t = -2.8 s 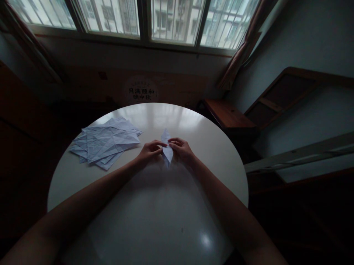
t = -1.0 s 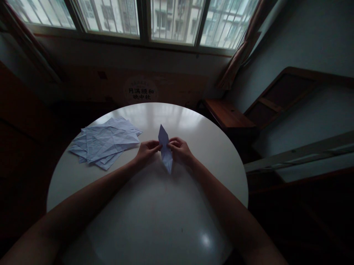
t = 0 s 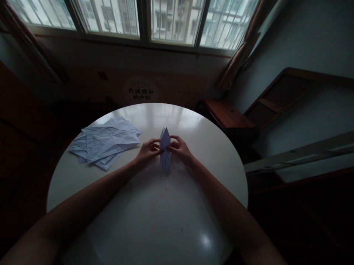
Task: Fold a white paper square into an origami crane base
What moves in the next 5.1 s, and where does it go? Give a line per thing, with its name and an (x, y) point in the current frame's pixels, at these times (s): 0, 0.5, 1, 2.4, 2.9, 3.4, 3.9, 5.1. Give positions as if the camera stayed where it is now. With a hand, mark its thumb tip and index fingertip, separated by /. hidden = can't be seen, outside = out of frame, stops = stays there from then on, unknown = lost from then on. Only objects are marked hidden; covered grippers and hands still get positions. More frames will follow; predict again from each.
folded white origami paper: (165, 150) (165, 151) (165, 153) (165, 157) (164, 159) stops
right hand: (166, 148)/(169, 138) (166, 149)/(168, 139) (166, 148)/(167, 138) (167, 145)/(169, 148) (167, 145)/(168, 151) stops

